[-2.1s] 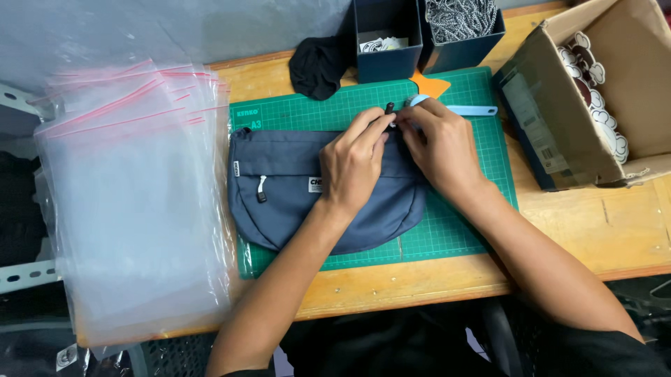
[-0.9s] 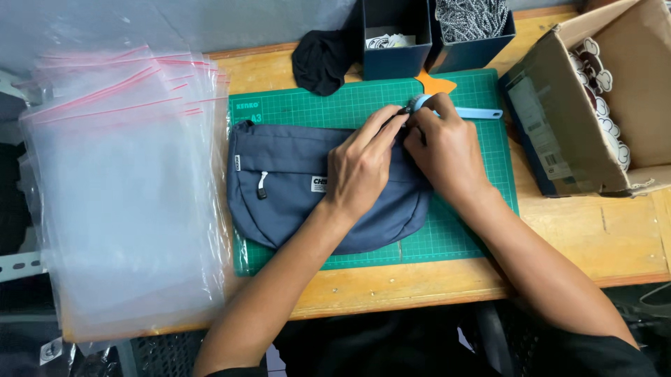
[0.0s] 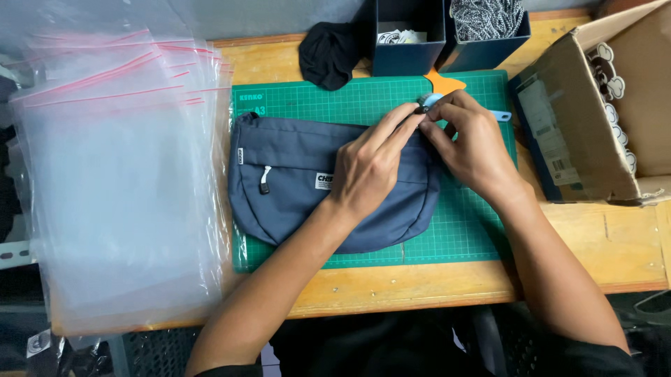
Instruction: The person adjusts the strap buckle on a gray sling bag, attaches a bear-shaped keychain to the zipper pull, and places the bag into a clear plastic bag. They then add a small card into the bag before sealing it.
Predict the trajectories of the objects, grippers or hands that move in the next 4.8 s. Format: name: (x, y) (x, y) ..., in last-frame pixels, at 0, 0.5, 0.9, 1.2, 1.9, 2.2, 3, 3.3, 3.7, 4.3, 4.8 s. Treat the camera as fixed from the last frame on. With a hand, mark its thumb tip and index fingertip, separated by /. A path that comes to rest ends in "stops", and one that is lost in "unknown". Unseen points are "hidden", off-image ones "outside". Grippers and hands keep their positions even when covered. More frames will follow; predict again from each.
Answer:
bear-shaped keychain tag: hidden hidden hidden hidden hidden hidden hidden hidden hidden (647, 48) (456, 123)
small metal ball chain: hidden hidden hidden hidden (410, 122) (408, 123) (418, 138) (424, 132) (450, 155) (454, 145) (415, 119)
left hand: (398, 134)/(424, 116) (397, 134)/(417, 111) (396, 133)/(420, 114) (398, 136)/(429, 114) (402, 132)/(404, 127) (404, 130)/(399, 131) (415, 143)/(416, 142) (419, 139)/(432, 107) (437, 140)/(442, 136) (438, 142)/(446, 132) (408, 123)/(410, 124)
right hand: (427, 125)/(429, 121) (425, 127)/(425, 119) (419, 125)/(420, 118) (418, 127)/(416, 121) (414, 125)/(417, 127) (415, 129)/(417, 130) (419, 144)/(418, 138) (438, 133)/(428, 130) (586, 60)/(585, 75) (645, 69)/(660, 58) (476, 119)/(466, 103)

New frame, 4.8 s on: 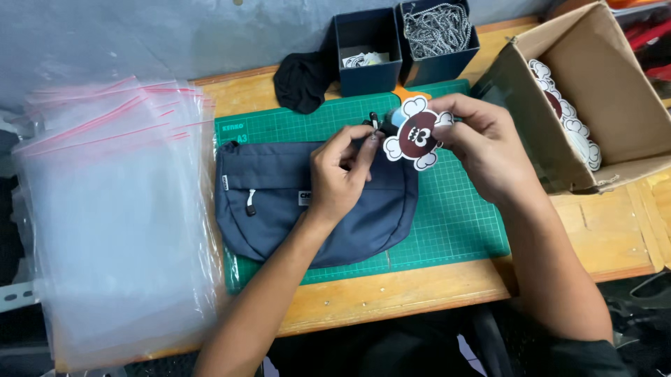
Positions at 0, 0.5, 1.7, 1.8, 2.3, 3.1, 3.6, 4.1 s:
bear-shaped keychain tag: (418, 134) (419, 126) (402, 131) (403, 130) (395, 129) (387, 195) (386, 181) (386, 176)
small metal ball chain: (380, 134) (383, 134) (382, 136) (383, 136) (377, 135) (379, 147) (382, 147) (384, 148)
left hand: (372, 138)/(376, 139) (374, 137)/(379, 132) (375, 138)/(382, 134) (373, 138)/(380, 134) (369, 136)/(373, 132) (370, 137)/(375, 133) (378, 142)/(386, 143) (379, 143)/(385, 155)
right hand: (435, 129)/(424, 115) (419, 128)/(414, 85) (405, 128)/(400, 111) (406, 127)/(404, 109) (382, 147)/(412, 92) (387, 161)/(387, 156) (382, 140)/(382, 139) (389, 140)/(390, 142)

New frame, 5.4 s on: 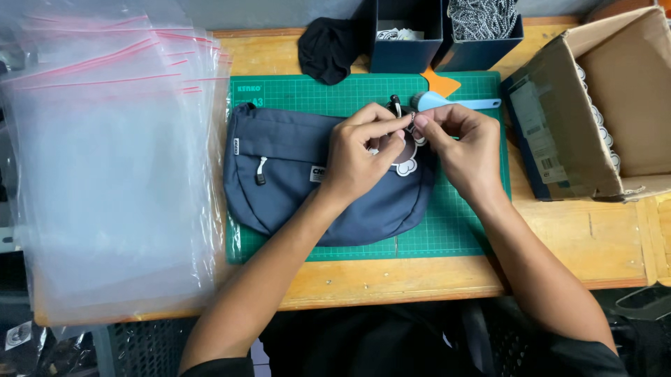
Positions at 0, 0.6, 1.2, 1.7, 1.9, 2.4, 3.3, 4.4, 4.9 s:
bear-shaped keychain tag: (401, 150) (399, 150) (400, 152) (403, 158) (404, 156) (401, 154) (394, 151) (404, 164) (404, 164)
small metal ball chain: (413, 123) (405, 124) (403, 124) (405, 123) (404, 124) (403, 124) (396, 126) (406, 126) hidden
left hand: (400, 131)/(414, 116) (393, 126)/(402, 114) (397, 126)/(400, 125) (398, 128)/(397, 136) (399, 128)/(397, 131) (397, 125)/(398, 127) (389, 121)/(389, 121) (370, 134)/(373, 110) (354, 129)/(350, 122)
right hand: (418, 118)/(419, 122) (412, 125)/(408, 124) (410, 123)/(403, 127) (410, 123)/(405, 126) (410, 120)/(404, 125) (410, 120)/(404, 126) (400, 131)/(397, 125) (416, 120)/(422, 105) (402, 133)/(394, 112)

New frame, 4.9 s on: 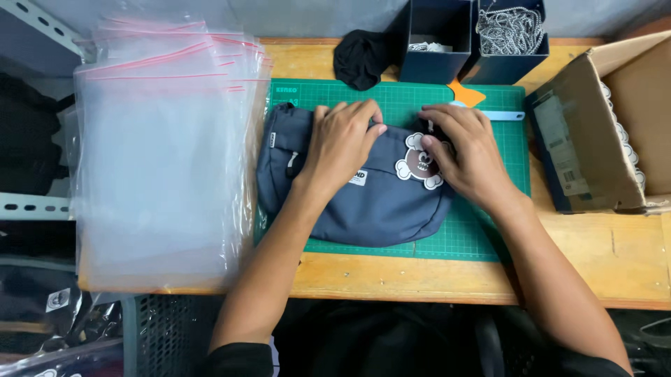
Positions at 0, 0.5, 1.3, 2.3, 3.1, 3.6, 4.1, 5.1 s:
gray sling bag: (354, 175) (369, 183) (384, 177) (384, 177) (384, 177) (384, 177) (380, 184) (349, 173)
clear plastic zip bag: (168, 178) (168, 178) (161, 183) (300, 148) (299, 144) (288, 156) (238, 143) (255, 131)
left hand: (380, 132)/(377, 125) (399, 129)/(384, 128) (232, 131)/(227, 136) (298, 179)/(296, 192) (302, 155)/(293, 165) (296, 180)/(303, 170) (277, 171)/(233, 131) (246, 207)/(251, 210)
right hand: (425, 138)/(419, 118) (421, 139)/(425, 148) (425, 129)/(416, 131) (395, 172)/(388, 178) (371, 195)/(377, 209) (369, 167)/(362, 153) (366, 160)/(381, 146) (345, 133)/(358, 122)

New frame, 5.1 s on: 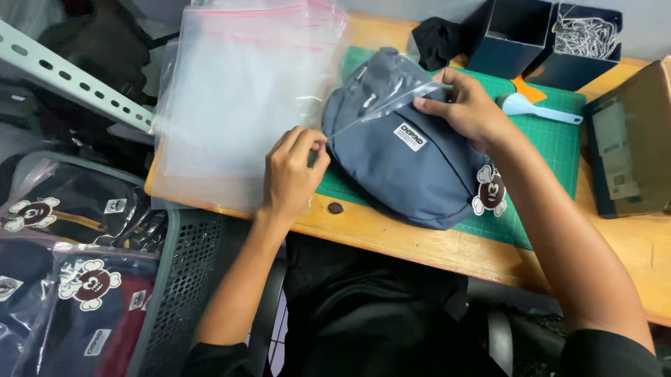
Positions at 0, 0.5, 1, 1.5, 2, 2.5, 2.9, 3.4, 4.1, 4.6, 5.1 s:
gray sling bag: (407, 142) (392, 122) (384, 126) (372, 113) (371, 106) (378, 104) (374, 99) (360, 93) (346, 91) (355, 91) (351, 96)
bear-shaped keychain tag: (491, 191) (491, 191) (491, 191) (491, 191) (491, 191) (443, 152) (415, 139) (398, 133) (401, 107) (410, 99) (406, 98)
clear plastic zip bag: (341, 79) (356, 80) (353, 89) (356, 91) (362, 91) (371, 85) (367, 81) (357, 78) (357, 93) (361, 97) (358, 101)
left hand: (316, 145)/(323, 145) (337, 159)/(346, 149) (368, 176)/(351, 157) (368, 172)/(358, 167) (380, 183)/(368, 176) (385, 176)/(376, 157) (386, 174)/(381, 154) (376, 167)/(377, 150) (381, 172)/(402, 164) (393, 188)/(421, 176) (424, 186)/(431, 171)
right hand: (414, 102)/(429, 94) (411, 102)/(419, 64) (409, 142)/(416, 92) (393, 117)/(426, 78) (437, 127)/(427, 86) (459, 152)/(461, 118) (430, 138)/(433, 117) (441, 126)/(430, 118) (453, 120)/(474, 91) (437, 119)/(461, 81) (512, 79)/(519, 31)

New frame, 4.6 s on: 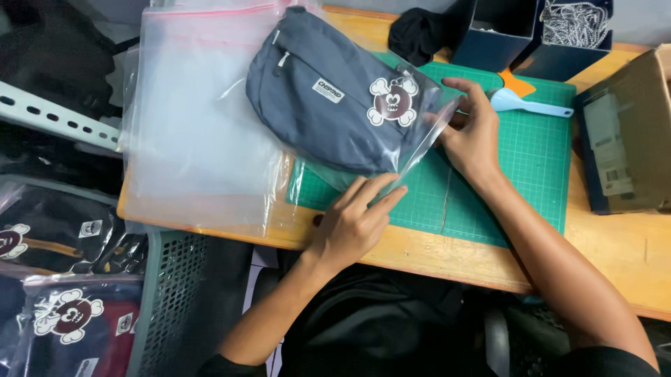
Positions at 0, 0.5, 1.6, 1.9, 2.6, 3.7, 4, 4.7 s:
dark blue box of cards: (495, 32) (495, 32) (452, 135) (454, 136) (452, 133) (448, 129) (446, 128) (446, 122)
small yellow-backed card: hidden hidden hidden hidden hidden (450, 129) (463, 121) (488, 100)
left hand: (379, 200)/(408, 187) (411, 196)/(418, 181) (460, 156)/(453, 98) (460, 150)/(455, 100) (457, 147)/(451, 95) (455, 151)/(440, 89) (446, 155)/(433, 85) (443, 153)/(425, 79)
right hand: (422, 119)/(445, 78) (499, 74)/(504, 24) (471, 136)/(460, 132) (466, 136)/(455, 142) (462, 140)/(459, 143) (469, 126)/(464, 124) (481, 113)/(482, 108) (501, 97)/(505, 92)

